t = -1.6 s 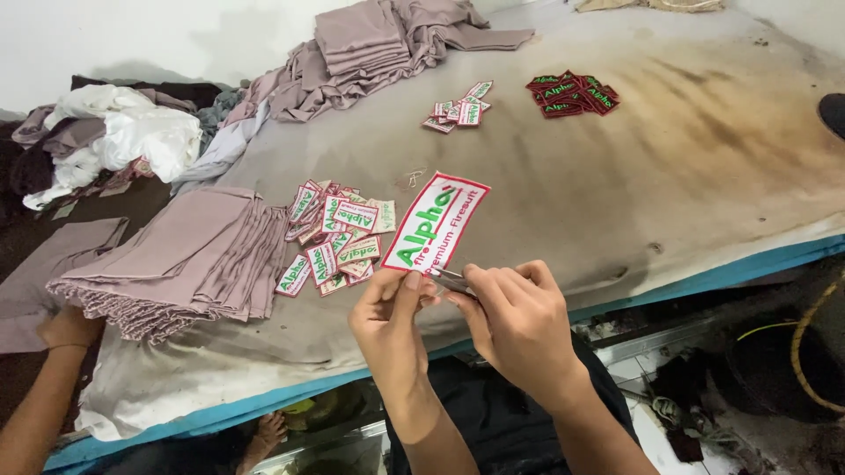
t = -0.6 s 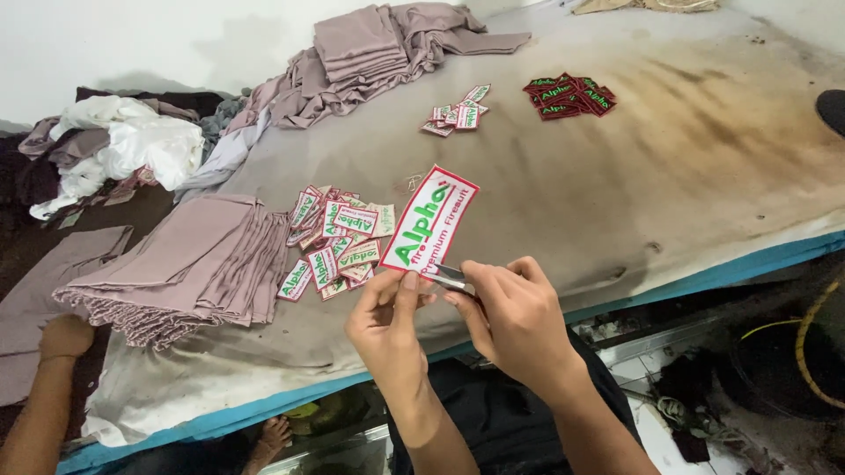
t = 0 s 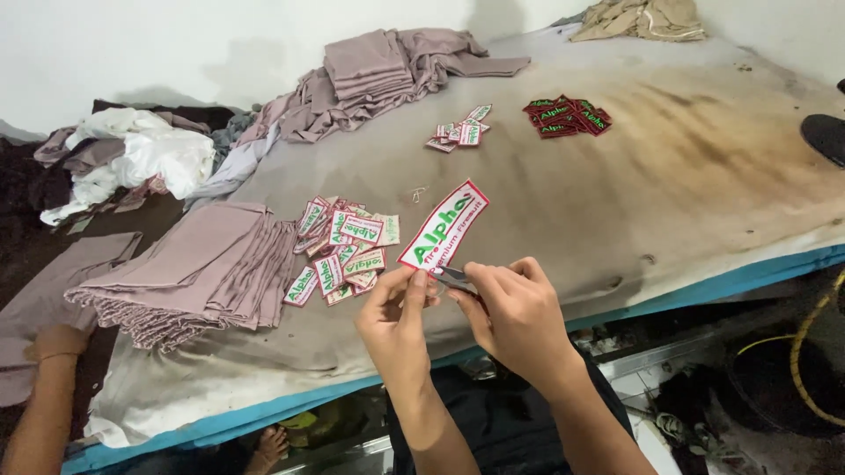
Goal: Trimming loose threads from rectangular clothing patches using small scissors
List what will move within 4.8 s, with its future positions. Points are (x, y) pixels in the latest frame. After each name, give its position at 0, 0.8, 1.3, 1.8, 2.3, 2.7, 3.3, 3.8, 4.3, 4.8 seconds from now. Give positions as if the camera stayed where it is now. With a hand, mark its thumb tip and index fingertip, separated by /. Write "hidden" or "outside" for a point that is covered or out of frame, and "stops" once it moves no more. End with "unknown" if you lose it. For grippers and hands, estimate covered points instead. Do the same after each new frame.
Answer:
large white Alpha patch with red border: (444, 227) (441, 233) (453, 239) (452, 236) (451, 244) (450, 237) (450, 237) (461, 242) stops
small metal thread snips: (454, 278) (460, 283) (458, 286) (458, 285) (464, 301) (460, 295) (460, 291) (467, 287) stops
right hand: (455, 288)/(467, 280) (461, 290)/(478, 286) (458, 293)/(475, 291) (459, 292)/(476, 288) (458, 312)/(481, 302) (459, 301)/(475, 295) (464, 300)/(466, 300) (459, 300)/(479, 292) (468, 290)/(470, 284) (465, 292)/(479, 290)

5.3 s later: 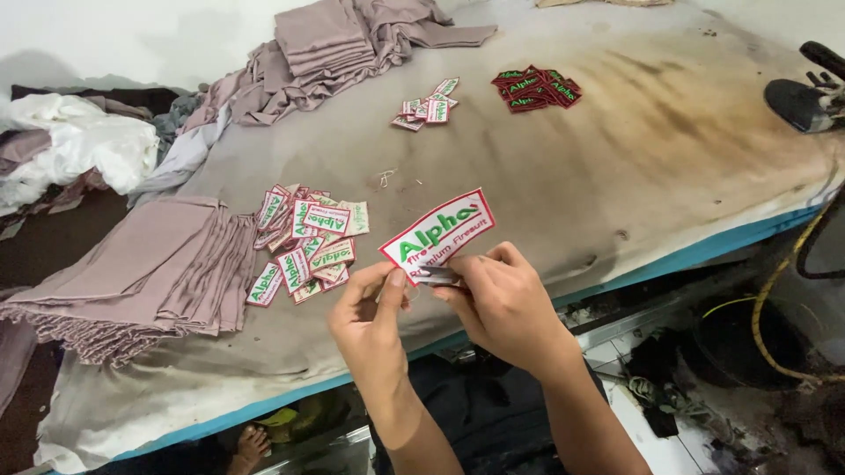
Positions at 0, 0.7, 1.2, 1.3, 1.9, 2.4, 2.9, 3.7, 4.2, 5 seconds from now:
large white Alpha patch with red border: (440, 235) (406, 216) (421, 219) (422, 222) (401, 212) (411, 220) (468, 227) (426, 255) (400, 253) (395, 253)
small metal thread snips: (440, 277) (433, 274) (433, 271) (433, 275) (421, 276) (457, 251) (542, 241) (532, 253) (454, 268) (441, 278)
left hand: (397, 272)/(400, 269) (393, 265)/(389, 258) (390, 267)/(390, 261) (385, 266)/(386, 261) (389, 266)/(390, 260) (384, 270)/(381, 262) (358, 263)/(335, 251) (438, 259)/(450, 262) (393, 270)/(395, 258) (401, 266)/(404, 255)
right hand: (439, 288)/(451, 276) (434, 286)/(435, 271) (437, 286)/(444, 281) (435, 290)/(441, 280) (431, 286)/(440, 286) (461, 270)/(467, 250) (504, 234)/(495, 249) (481, 246)/(492, 229) (451, 282)/(460, 274) (446, 295)/(450, 282)

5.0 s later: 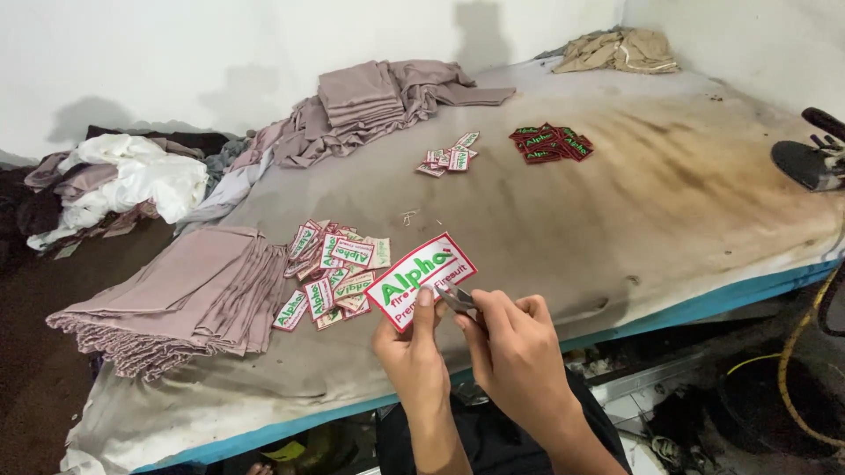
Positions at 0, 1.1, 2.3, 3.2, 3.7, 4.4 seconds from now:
large white Alpha patch with red border: (420, 280) (421, 273) (430, 306) (389, 282) (391, 284) (403, 277)
small metal thread snips: (461, 302) (443, 291) (521, 282) (456, 305) (458, 299) (462, 291)
left hand: (424, 291)/(427, 282) (423, 288)/(422, 284) (452, 301)/(455, 297) (414, 303)/(415, 299) (411, 304)/(410, 302) (429, 301)/(427, 296)
right hand: (465, 317)/(469, 306) (454, 304)/(457, 303) (493, 282)/(474, 294) (466, 303)/(466, 299) (459, 315)/(467, 300) (465, 305)/(468, 281)

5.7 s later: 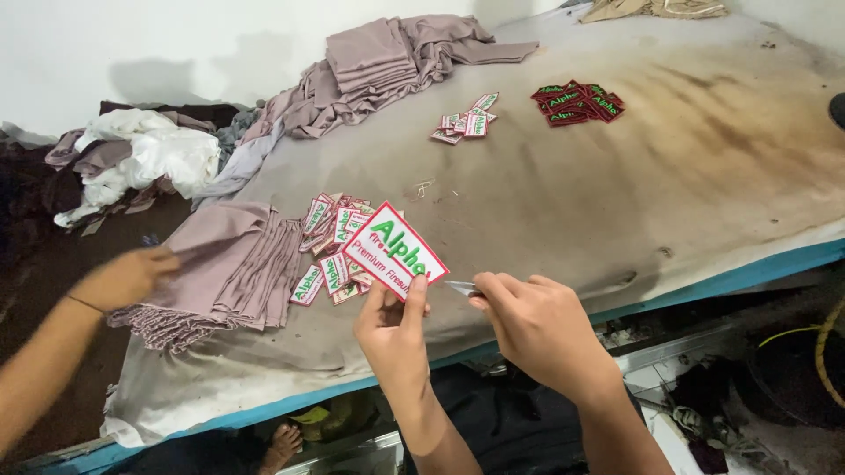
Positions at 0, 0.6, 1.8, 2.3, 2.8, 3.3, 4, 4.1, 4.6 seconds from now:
large white Alpha patch with red border: (393, 253) (432, 251) (461, 241) (463, 243) (471, 233) (460, 246) (464, 251) stops
small metal thread snips: (467, 289) (523, 291) (550, 282) (552, 282) (560, 276) (548, 283) stops
left hand: (418, 275)/(417, 275) (436, 285)/(453, 314) (444, 290)/(461, 291) (449, 286)/(461, 295) (473, 284)/(471, 273) (462, 286)/(471, 292) (468, 292)/(476, 305) (467, 298)/(476, 308) (466, 309)/(471, 318)
right hand: (475, 299)/(486, 300) (486, 280)/(481, 282) (504, 272)/(496, 285) (505, 275)/(493, 284) (515, 267)/(504, 281) (506, 276)/(491, 283) (510, 274)/(495, 286) (510, 275)/(492, 285) (506, 282)/(495, 297)

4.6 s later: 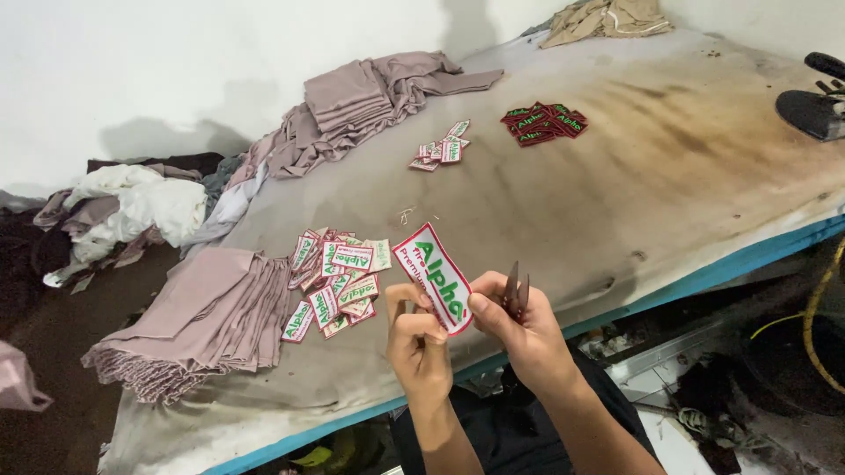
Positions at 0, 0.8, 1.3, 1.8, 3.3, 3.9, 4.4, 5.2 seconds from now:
large white Alpha patch with red border: (434, 277) (425, 260) (415, 260) (414, 253) (426, 272) (383, 299) (392, 301) (394, 303)
small metal thread snips: (515, 293) (513, 306) (474, 313) (460, 304) (518, 283) (464, 290) (453, 294) (449, 294)
left hand: (436, 328)/(443, 336) (426, 309)/(438, 311) (419, 316)/(434, 312) (423, 308)/(436, 314) (452, 297)/(411, 259) (416, 300)/(433, 311) (423, 305)/(438, 313) (424, 306)/(437, 312)
right hand: (473, 298)/(467, 314) (478, 309)/(503, 296) (467, 329)/(477, 298) (457, 320)/(461, 296) (476, 286)/(471, 294) (461, 303)/(466, 289) (452, 300)/(460, 287) (451, 297)/(464, 297)

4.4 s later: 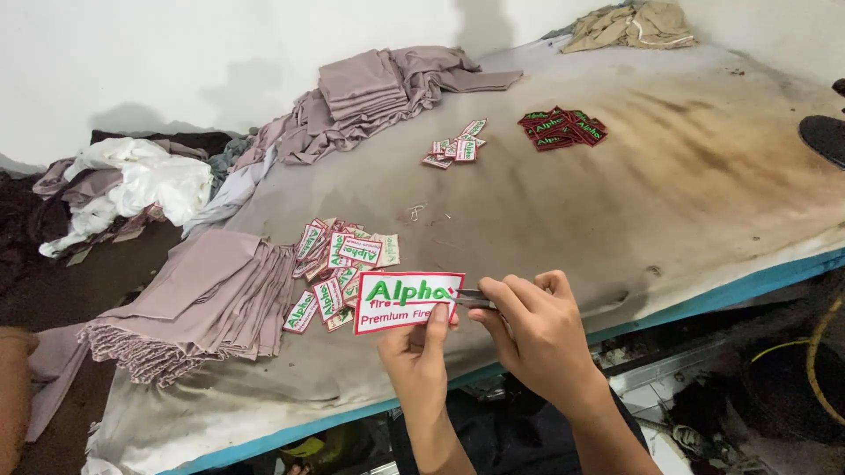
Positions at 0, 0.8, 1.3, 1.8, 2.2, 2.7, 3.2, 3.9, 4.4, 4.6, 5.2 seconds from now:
left hand: (440, 308)/(454, 317) (442, 308)/(454, 316) (432, 307)/(453, 320) (440, 306)/(461, 324) (438, 304)/(457, 313) (436, 307)/(452, 320) (437, 309)/(448, 315) (444, 306)/(458, 318) (456, 310)/(449, 300) (456, 312)/(460, 306) (456, 315)/(456, 307)
right hand: (474, 305)/(482, 292) (475, 303)/(487, 303) (476, 301)/(489, 294) (476, 302)/(489, 293) (482, 310)/(490, 304) (476, 308)/(488, 309) (478, 302)/(493, 293) stops

